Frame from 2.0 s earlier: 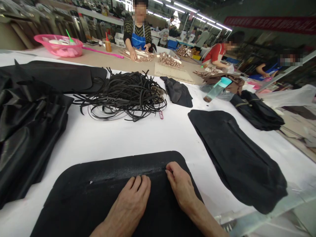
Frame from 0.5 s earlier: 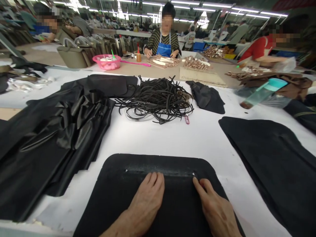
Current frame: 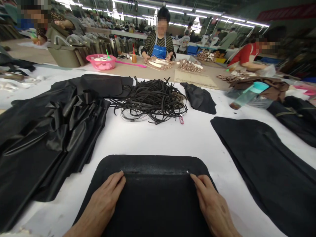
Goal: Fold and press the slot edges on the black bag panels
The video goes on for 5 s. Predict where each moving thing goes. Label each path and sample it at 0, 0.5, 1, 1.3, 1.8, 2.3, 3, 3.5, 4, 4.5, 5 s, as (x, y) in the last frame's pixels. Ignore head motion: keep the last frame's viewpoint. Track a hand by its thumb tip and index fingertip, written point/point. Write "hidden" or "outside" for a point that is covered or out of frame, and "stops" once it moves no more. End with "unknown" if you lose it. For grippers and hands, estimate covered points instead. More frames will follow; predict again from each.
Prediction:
thin black strip: hidden (166, 198) (154, 188) (156, 174) (158, 168) (157, 168) (157, 167) (157, 167) (159, 167) stops
left hand: (108, 191)/(126, 179) (165, 194)/(168, 208) (125, 182)/(121, 198) (121, 169)/(120, 175) (121, 165)/(120, 171) (120, 165)/(119, 170) (121, 164)/(119, 170) (119, 165)/(117, 169) (117, 175)/(129, 168) (113, 179)/(131, 169) (121, 180)/(143, 167)
right hand: (201, 187)/(191, 175) (170, 180)/(163, 173) (181, 189)/(188, 200) (189, 174)/(189, 180) (189, 167)/(191, 176) (188, 166)/(192, 176) (188, 165)/(193, 175) (188, 165)/(193, 175) (192, 166)/(194, 173) stops

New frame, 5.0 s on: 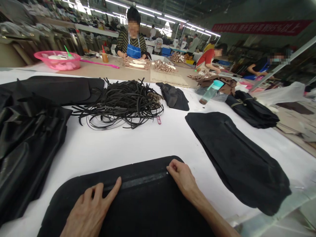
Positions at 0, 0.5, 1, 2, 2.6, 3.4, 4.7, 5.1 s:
black bag panel with slot: (131, 203) (131, 203) (131, 203) (131, 203) (131, 203) (131, 203) (129, 204) (129, 209)
left hand: (89, 207)/(119, 181) (93, 204)/(121, 179) (94, 204)/(117, 181) (131, 192)/(144, 174) (99, 203)/(117, 183) (48, 220)/(71, 198) (127, 223)/(137, 202) (119, 207)/(129, 196)
right hand: (170, 167)/(172, 172) (172, 168)/(169, 172) (148, 186)/(140, 176) (156, 185)/(146, 175) (176, 180)/(165, 171) (176, 175)/(170, 170) (141, 167)/(142, 173) (146, 163)/(145, 166)

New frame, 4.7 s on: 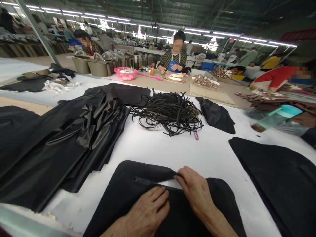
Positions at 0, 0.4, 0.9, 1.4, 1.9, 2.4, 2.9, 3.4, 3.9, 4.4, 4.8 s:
black bag panel with slot: (163, 203) (165, 206) (160, 207) (161, 205) (163, 207) (159, 208) (158, 208) (165, 213) (163, 212) (166, 211) (164, 213)
left hand: (162, 218)/(172, 205) (159, 199)/(168, 194) (170, 210)/(181, 206) (174, 213)/(192, 208) (186, 201)/(194, 187) (187, 201)/(190, 208) (187, 200)/(191, 205) (157, 191)/(161, 196) (152, 188)/(155, 193) (148, 181)/(157, 182) (155, 189)/(159, 193)
right hand: (179, 174)/(179, 180) (190, 171)/(186, 174) (181, 169)/(183, 174) (177, 165)/(181, 169) (178, 172)/(184, 175) (192, 170)/(189, 166) (208, 208)/(196, 199) (202, 203)/(199, 211) (181, 197)/(173, 191) (168, 192)/(165, 194) (167, 196)/(165, 199)

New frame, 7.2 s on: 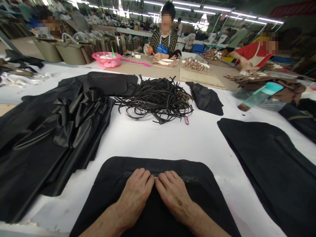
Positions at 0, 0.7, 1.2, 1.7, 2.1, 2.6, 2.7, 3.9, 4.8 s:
left hand: (147, 186)/(154, 184) (145, 186)/(153, 178) (146, 186)/(153, 184) (149, 192)/(154, 181) (147, 193)/(157, 179) (149, 192)/(158, 180) (149, 192)/(158, 181) (156, 194)/(172, 178) (160, 193)/(167, 183)
right hand: (159, 183)/(157, 187) (161, 183)/(157, 185) (160, 184)/(157, 185) (171, 189)/(166, 188) (175, 187)/(170, 185) (179, 192)/(173, 188) (180, 192)/(173, 188) (184, 191)/(176, 184) (180, 190)/(172, 184)

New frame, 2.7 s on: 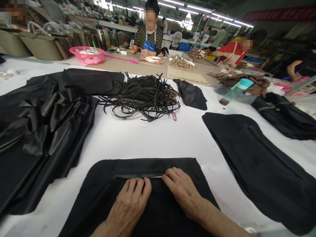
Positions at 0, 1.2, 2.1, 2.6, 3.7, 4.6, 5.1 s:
left hand: (138, 190)/(147, 179) (146, 191)/(161, 174) (150, 189)/(157, 179) (145, 192)/(153, 178) (150, 187)/(158, 175) (156, 189)/(162, 176) (163, 191)/(167, 177)
right hand: (169, 186)/(163, 182) (173, 184)/(165, 179) (169, 184)/(162, 179) (187, 172)/(179, 167) (169, 179)/(167, 180) (181, 178)/(173, 176) (188, 182)/(177, 173)

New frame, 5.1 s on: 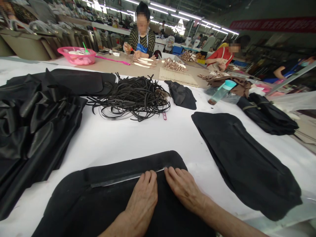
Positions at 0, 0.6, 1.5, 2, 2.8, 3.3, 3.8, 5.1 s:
black bag panel with slot: (126, 199) (132, 194) (132, 195) (139, 192) (133, 190) (131, 189) (130, 189) (128, 190)
left hand: (150, 189)/(155, 175) (152, 184)/(159, 171) (148, 184)/(155, 171) (121, 202)/(127, 189) (106, 161)/(115, 156) (106, 158)/(118, 150) stops
right hand: (175, 179)/(165, 171) (183, 178)/(171, 169) (171, 182)/(161, 172) (180, 178)/(170, 176) (127, 175)/(122, 179) (127, 176)/(120, 178) (119, 172)/(115, 177) (112, 176)/(110, 182)

